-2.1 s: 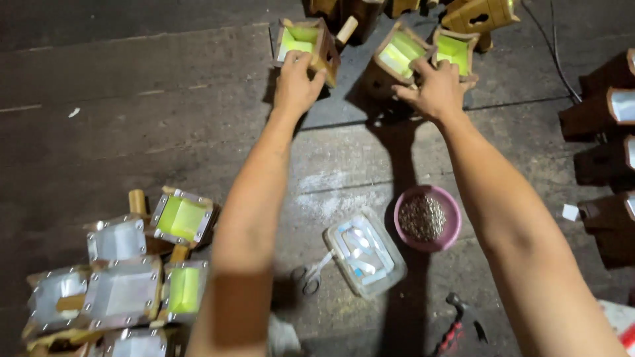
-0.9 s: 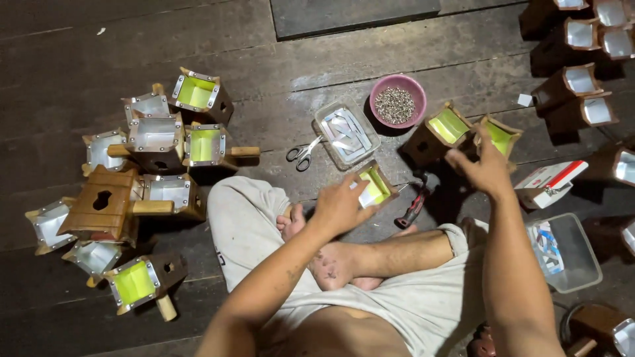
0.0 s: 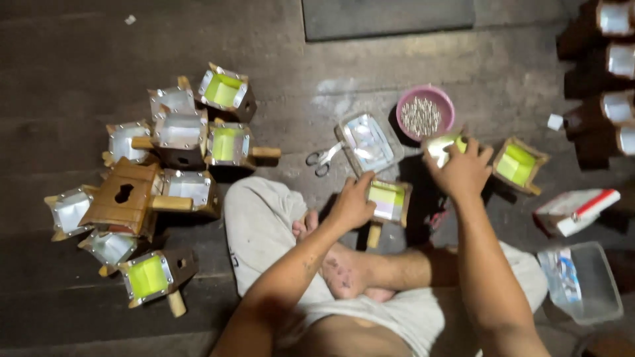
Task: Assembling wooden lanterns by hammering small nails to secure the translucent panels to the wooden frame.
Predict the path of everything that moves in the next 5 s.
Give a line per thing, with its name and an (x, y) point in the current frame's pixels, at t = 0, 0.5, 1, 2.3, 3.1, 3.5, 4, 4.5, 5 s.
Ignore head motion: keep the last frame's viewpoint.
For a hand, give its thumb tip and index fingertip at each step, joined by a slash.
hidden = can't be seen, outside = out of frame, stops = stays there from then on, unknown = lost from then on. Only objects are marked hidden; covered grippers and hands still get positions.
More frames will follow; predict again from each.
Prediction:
wooden lantern with green panels: (386, 202) (383, 191) (378, 192) (388, 196) stops
wooden lantern with green panels: (444, 151) (469, 148) (462, 143) stops
left hand: (370, 201)/(372, 172) (369, 196)/(366, 169) (369, 190)/(366, 167) (382, 180)/(389, 161) (384, 178)/(387, 174) (388, 179)/(391, 171) (390, 177)/(396, 167) stops
right hand: (425, 155)/(446, 151) (444, 163)/(461, 161) (370, 141)/(366, 136) (395, 173)/(395, 167) (393, 175)/(398, 169) (398, 181)/(397, 175) (398, 182)/(399, 169) (434, 212)/(430, 201) (429, 196)/(427, 189)

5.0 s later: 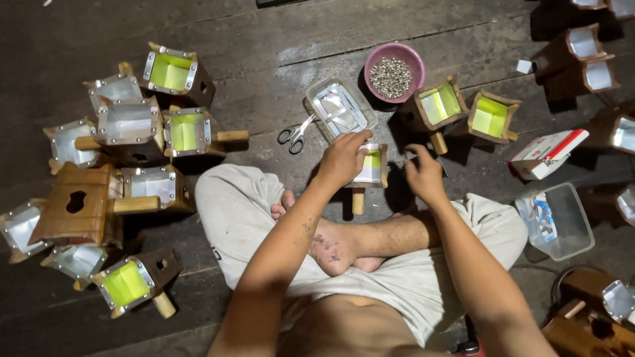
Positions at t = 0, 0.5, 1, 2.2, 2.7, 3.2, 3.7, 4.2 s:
claw hammer with red and black handle: (413, 175) (413, 175) (413, 175) (413, 175) (422, 174) (404, 174) (399, 142) (358, 128)
left hand: (365, 150)/(372, 133) (364, 150)/(368, 130) (365, 149)/(368, 131) (368, 144)/(380, 129) (372, 149)/(370, 139) (371, 147)/(365, 139) (365, 147)/(366, 134) (356, 153)/(358, 136)
right hand: (408, 163)/(406, 155) (391, 144)/(392, 134) (385, 140)/(391, 138) (375, 141)/(380, 146) (415, 181)/(423, 177) (410, 186)/(438, 149) (405, 167)/(426, 144) (382, 152)/(382, 132)

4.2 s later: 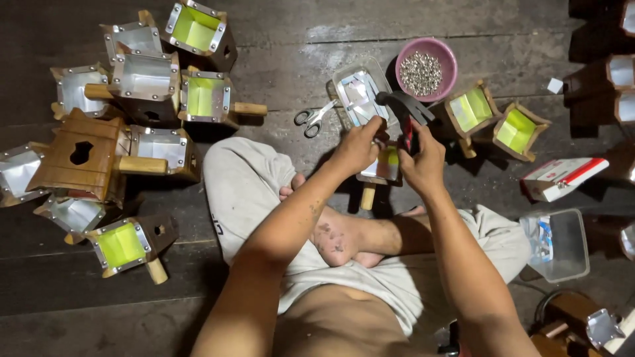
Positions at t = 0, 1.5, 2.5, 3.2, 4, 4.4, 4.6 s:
claw hammer with red and black handle: (408, 125) (384, 120) (431, 138) (437, 162) (458, 159) (424, 167) (428, 172)
right hand: (403, 148)/(407, 128) (385, 144)/(391, 122) (401, 163)/(427, 134) (412, 177)/(435, 150) (434, 173)/(456, 155) (418, 185)/(427, 171) (426, 142)/(435, 127)

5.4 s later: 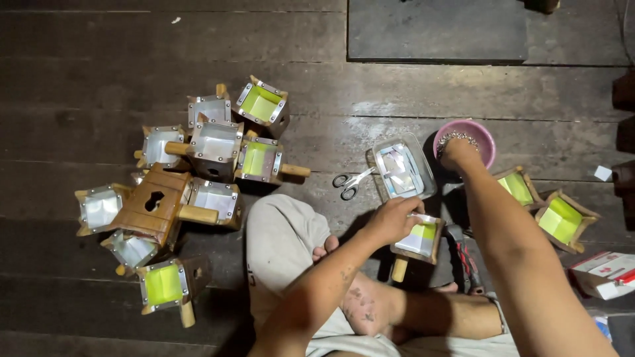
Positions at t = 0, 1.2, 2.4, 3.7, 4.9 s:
right hand: (447, 160)/(452, 156) (453, 206)/(455, 196) (437, 226)/(442, 221) (424, 216)/(430, 216) (462, 231)/(468, 224)

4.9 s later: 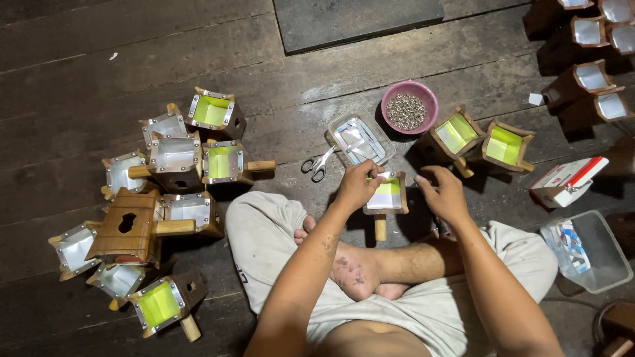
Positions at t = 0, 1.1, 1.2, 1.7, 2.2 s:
claw hammer with red and black handle: (437, 220) (432, 196) (441, 193) (416, 188) (408, 182)
right hand: (418, 177)/(423, 171) (431, 203)/(434, 203) (433, 207)/(435, 199) (415, 212)/(415, 183) (412, 214)/(413, 182)

